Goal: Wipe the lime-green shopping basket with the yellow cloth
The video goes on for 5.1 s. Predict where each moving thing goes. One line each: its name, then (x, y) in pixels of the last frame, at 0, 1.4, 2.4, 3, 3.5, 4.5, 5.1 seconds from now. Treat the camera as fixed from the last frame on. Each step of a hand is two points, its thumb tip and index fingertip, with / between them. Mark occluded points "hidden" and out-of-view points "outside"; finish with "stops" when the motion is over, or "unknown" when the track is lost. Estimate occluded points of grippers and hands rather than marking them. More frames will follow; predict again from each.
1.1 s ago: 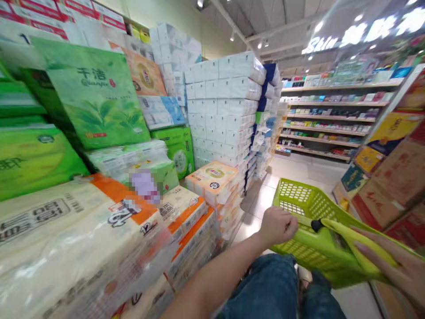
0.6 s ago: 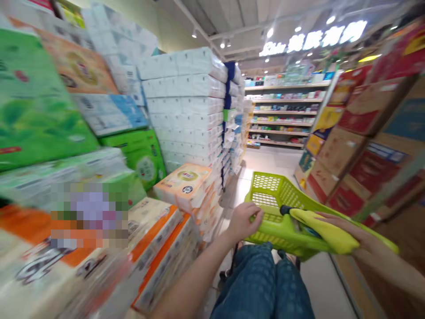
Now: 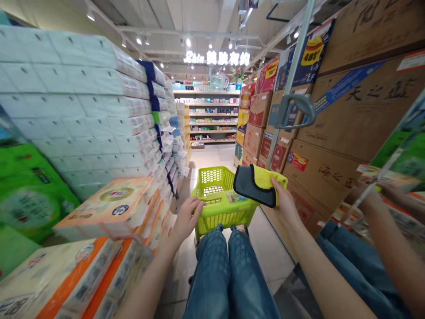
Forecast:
yellow and dark gray cloth: (259, 184) (241, 200) (210, 209) (225, 206) (241, 202) (215, 211) (233, 207)
left hand: (203, 204)/(207, 208) (194, 220)/(198, 202) (196, 219)/(197, 202) (198, 225)/(201, 206) (201, 225)/(201, 205) (202, 224)/(201, 207) (204, 224)/(201, 206)
right hand: (270, 179)/(267, 178) (242, 219)/(230, 197) (213, 231)/(198, 207) (226, 226)/(215, 203) (240, 220)/(231, 199) (218, 229)/(205, 210) (231, 225)/(221, 204)

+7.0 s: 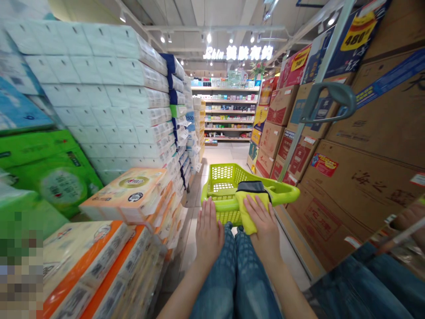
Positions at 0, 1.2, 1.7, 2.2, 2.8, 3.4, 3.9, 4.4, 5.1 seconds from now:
yellow and dark gray cloth: (253, 205) (230, 208) (232, 207) (256, 203) (257, 202) (247, 204) (229, 208) (236, 207) (242, 206)
right hand: (254, 224)/(242, 200) (236, 230)/(219, 206) (234, 227)/(221, 203) (254, 224)/(244, 198) (256, 223)/(245, 198) (249, 225)/(236, 201) (231, 231)/(216, 206) (236, 228)/(224, 202) (239, 226)/(229, 201)

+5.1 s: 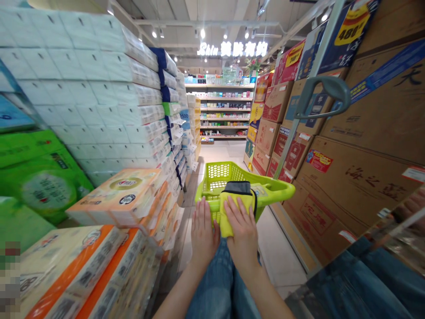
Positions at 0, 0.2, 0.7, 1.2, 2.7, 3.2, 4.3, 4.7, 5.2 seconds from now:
yellow and dark gray cloth: (237, 206) (224, 209) (249, 203) (246, 204) (257, 202) (226, 209) (253, 203) (226, 210) (241, 205)
right hand: (235, 226)/(223, 201) (225, 232)/(210, 208) (245, 223)/(236, 198) (248, 224)/(235, 201) (255, 223)/(246, 198) (232, 231)/(214, 208) (249, 223)/(243, 197) (230, 233)/(215, 208) (239, 226)/(228, 200)

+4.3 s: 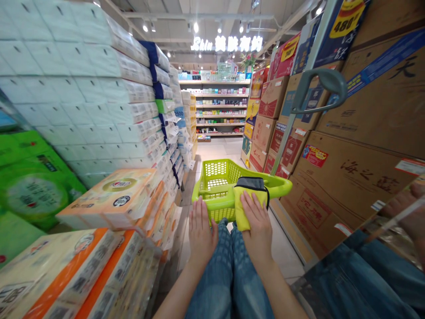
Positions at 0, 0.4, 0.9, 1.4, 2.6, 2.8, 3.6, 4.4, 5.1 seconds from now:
yellow and dark gray cloth: (251, 200) (224, 209) (239, 203) (252, 201) (223, 209) (247, 202) (259, 196) (264, 198) (265, 201)
left hand: (212, 219)/(204, 202) (208, 221)/(204, 203) (211, 220)/(204, 203) (212, 219)/(204, 202) (209, 220)/(204, 203) (212, 219)/(204, 202) (211, 219)/(204, 202) (200, 217)/(188, 204) (217, 218)/(219, 198)
right hand: (247, 220)/(240, 195) (228, 231)/(212, 207) (237, 224)/(225, 198) (251, 223)/(241, 197) (224, 226)/(211, 208) (245, 220)/(236, 200) (259, 212)/(252, 192) (267, 202)/(259, 187) (262, 217)/(260, 198)

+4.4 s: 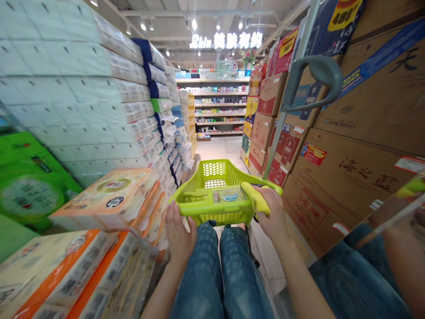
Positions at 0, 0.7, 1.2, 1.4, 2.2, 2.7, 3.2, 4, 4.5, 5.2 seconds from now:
yellow and dark gray cloth: (256, 198) (257, 202) (227, 210) (250, 206) (262, 204) (230, 209) (231, 209) (229, 208) (240, 207) (237, 209)
left hand: (192, 218)/(178, 205) (209, 219)/(210, 199) (208, 220)/(209, 201) (210, 220)/(209, 201) stops
right hand: (260, 203)/(252, 188) (255, 218)/(252, 199) (224, 228)/(215, 209) (245, 223)/(239, 206) (252, 221)/(252, 202) (230, 228)/(220, 209) (230, 226)/(222, 207) (226, 227)/(217, 207) (233, 225)/(230, 204) (233, 228)/(227, 207)

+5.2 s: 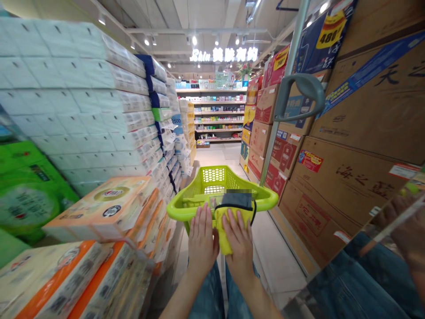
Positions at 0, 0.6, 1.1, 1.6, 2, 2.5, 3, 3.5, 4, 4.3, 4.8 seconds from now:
yellow and dark gray cloth: (234, 217) (244, 212) (255, 210) (236, 213) (255, 217) (246, 215) (245, 204) (246, 208) (245, 209) (256, 210) (255, 214)
right hand: (231, 237)/(224, 215) (237, 232)/(234, 210) (247, 228)/(244, 209) (234, 231)/(226, 213) (261, 232)/(264, 212) (249, 207)/(248, 188) (236, 209)/(237, 198) (249, 231)/(243, 202) (242, 223)/(232, 201) (249, 226)/(246, 204) (245, 229)/(244, 210)

